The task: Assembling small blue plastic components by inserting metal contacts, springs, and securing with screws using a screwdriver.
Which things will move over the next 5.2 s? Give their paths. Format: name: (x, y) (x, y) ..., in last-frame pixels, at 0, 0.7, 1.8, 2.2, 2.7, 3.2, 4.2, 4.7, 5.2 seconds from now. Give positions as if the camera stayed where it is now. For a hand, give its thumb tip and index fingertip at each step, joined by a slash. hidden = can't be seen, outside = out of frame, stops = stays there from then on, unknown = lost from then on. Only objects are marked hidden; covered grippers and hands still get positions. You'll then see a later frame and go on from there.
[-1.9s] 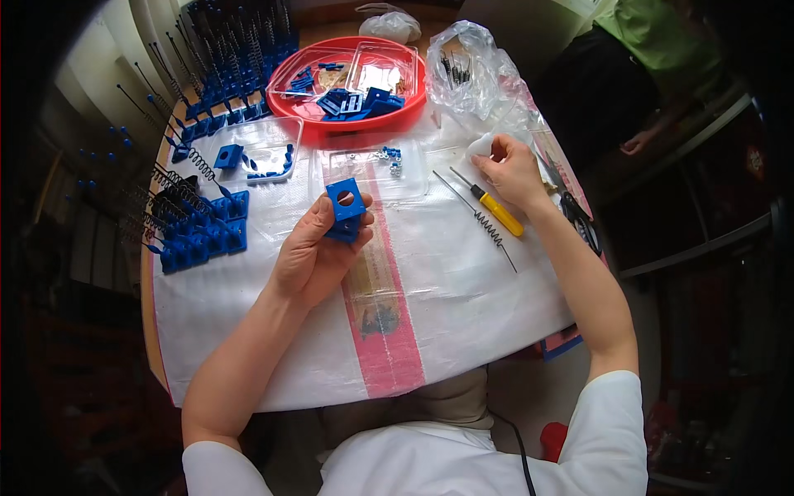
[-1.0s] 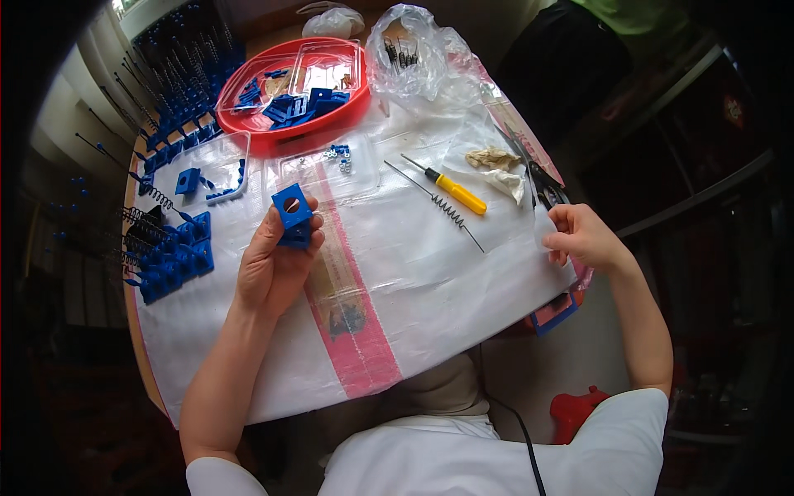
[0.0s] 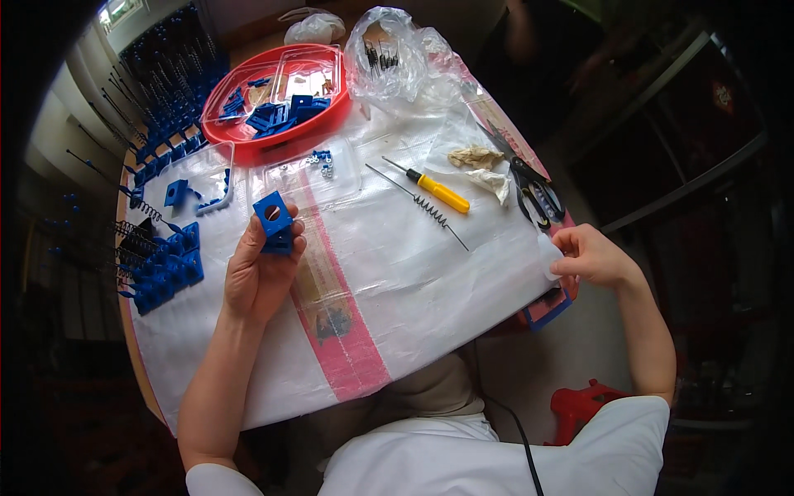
small white glue bottle: (550, 255) (555, 257) (546, 238) (413, 118) (406, 125) (393, 127) stops
blue plastic plate with round hole: (273, 212) (274, 213) (273, 215) (276, 214) (277, 214) (276, 214) (294, 218) (308, 216) (308, 227)
left hand: (252, 219)/(279, 204) (251, 219)/(280, 204) (251, 220)/(280, 204) (252, 219)/(283, 205) (253, 219)/(283, 204) (253, 218)/(282, 206) (270, 217)/(297, 209) (285, 224)/(297, 229) (292, 230)/(294, 235)
right hand: (555, 269)/(553, 264) (560, 271)/(556, 267) (549, 249)/(544, 239) (409, 139)/(414, 131) (404, 139)/(411, 128) (358, 170)/(360, 163) (305, 202)/(309, 208) (317, 201)/(325, 208) (317, 211)/(324, 216)

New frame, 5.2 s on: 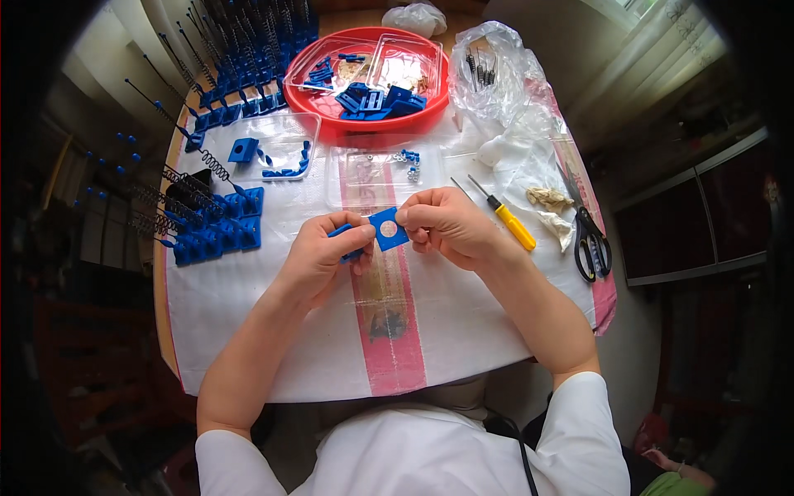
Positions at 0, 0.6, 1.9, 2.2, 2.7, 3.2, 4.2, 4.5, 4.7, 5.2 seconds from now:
blue plastic plate with round hole: (388, 228) (382, 225) (397, 223) (402, 218) (410, 213) (414, 203) (391, 198) (396, 212) (392, 215) (392, 224)
blue slotted plastic base: (347, 242) (339, 238) (336, 235) (342, 232) (348, 227) (350, 228) (378, 223) (376, 220) (377, 220) (378, 229)
left hand: (373, 229)/(371, 232) (367, 226)/(364, 230) (330, 198)/(353, 216) (326, 207)/(359, 214) (329, 210)/(366, 207) (327, 213)/(354, 206) (353, 211)/(377, 201) (349, 213)/(372, 202) (352, 215)/(371, 201) (360, 225)/(376, 206)
right hand: (401, 216)/(405, 222) (399, 204)/(381, 221) (420, 206)/(394, 224) (425, 202)/(402, 219) (434, 198)/(412, 213) (435, 185)/(420, 205) (405, 211)/(402, 203) (398, 232)/(409, 220) (396, 238)/(409, 223) (399, 243)/(410, 227)

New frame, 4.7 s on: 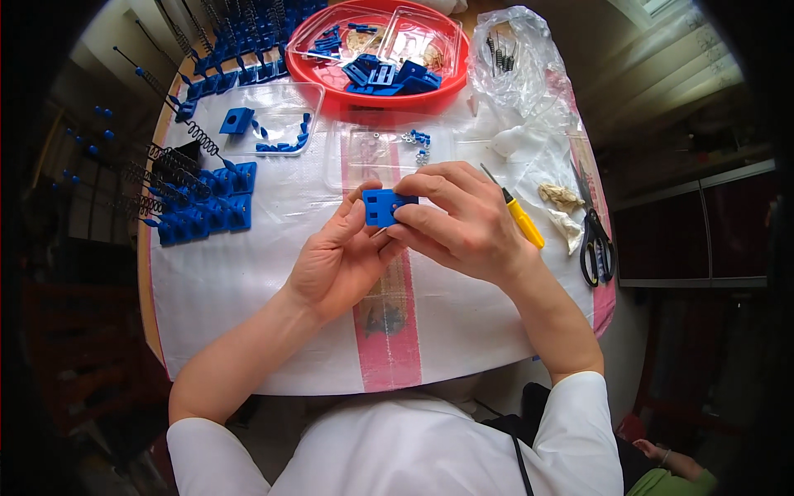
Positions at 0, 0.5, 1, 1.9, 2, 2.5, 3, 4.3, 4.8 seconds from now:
blue plastic plate with round hole: (399, 205) (397, 213) (392, 215) (388, 213) stops
right hand: (401, 230)/(418, 215) (404, 235)/(419, 219) (399, 232)/(411, 216) (407, 230)/(409, 215) (407, 229)/(408, 214) (406, 227)/(405, 212) stops

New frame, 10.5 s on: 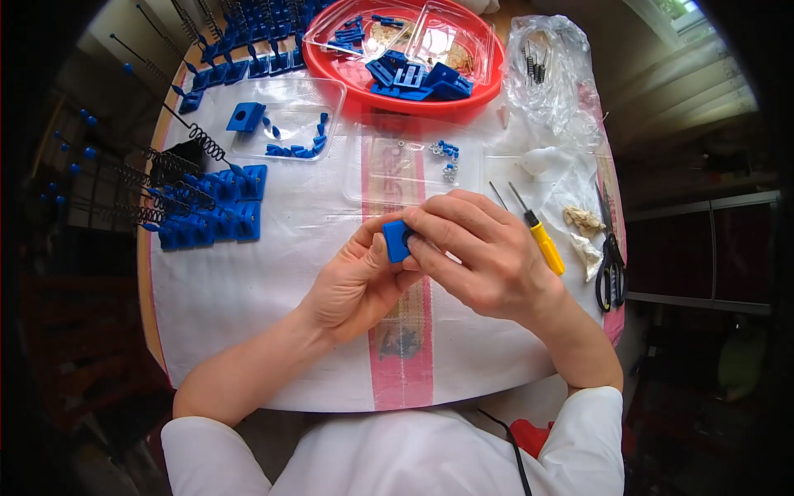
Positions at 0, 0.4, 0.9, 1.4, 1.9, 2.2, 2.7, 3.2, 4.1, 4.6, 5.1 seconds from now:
left hand: (380, 237)/(402, 208) (377, 236)/(400, 208) (379, 238)/(399, 210) (380, 234)/(402, 210) (384, 237)/(406, 215) (392, 244)/(406, 218) stops
right hand: (433, 255)/(431, 243) (426, 257)/(425, 242) (436, 258)/(432, 246) (437, 257)/(437, 246) (437, 255)/(435, 245) (435, 260)/(433, 248) (421, 266)/(418, 199) (428, 268)/(444, 168) (448, 258)/(435, 222) stops

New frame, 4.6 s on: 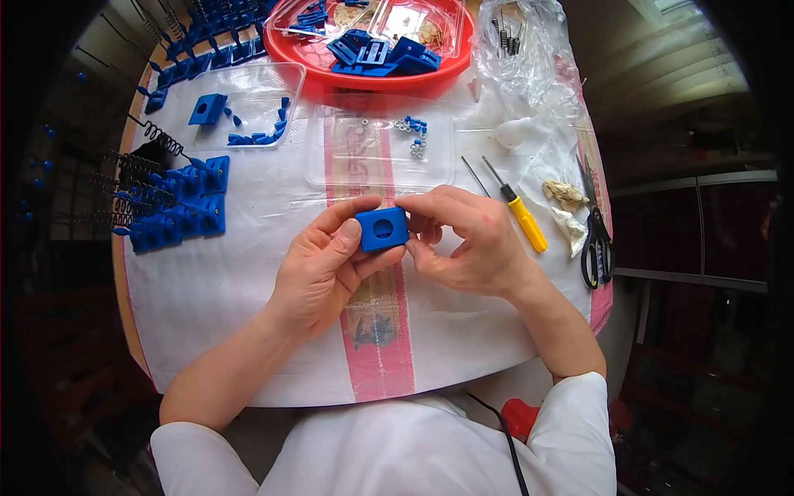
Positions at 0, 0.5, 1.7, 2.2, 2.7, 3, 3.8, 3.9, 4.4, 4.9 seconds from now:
left hand: (352, 216)/(378, 200) (351, 215)/(379, 199) (349, 214)/(380, 198) (354, 220)/(380, 203) (360, 225)/(380, 209) (364, 230)/(382, 211) unknown
right hand: (422, 241)/(401, 202) (419, 245)/(400, 196) (421, 242)/(406, 190) (417, 232)/(416, 218) (412, 234)/(416, 227) (412, 230)/(418, 235) (409, 227)/(417, 234) (408, 228)/(417, 236) (413, 220)/(423, 230) (406, 228)/(409, 228)

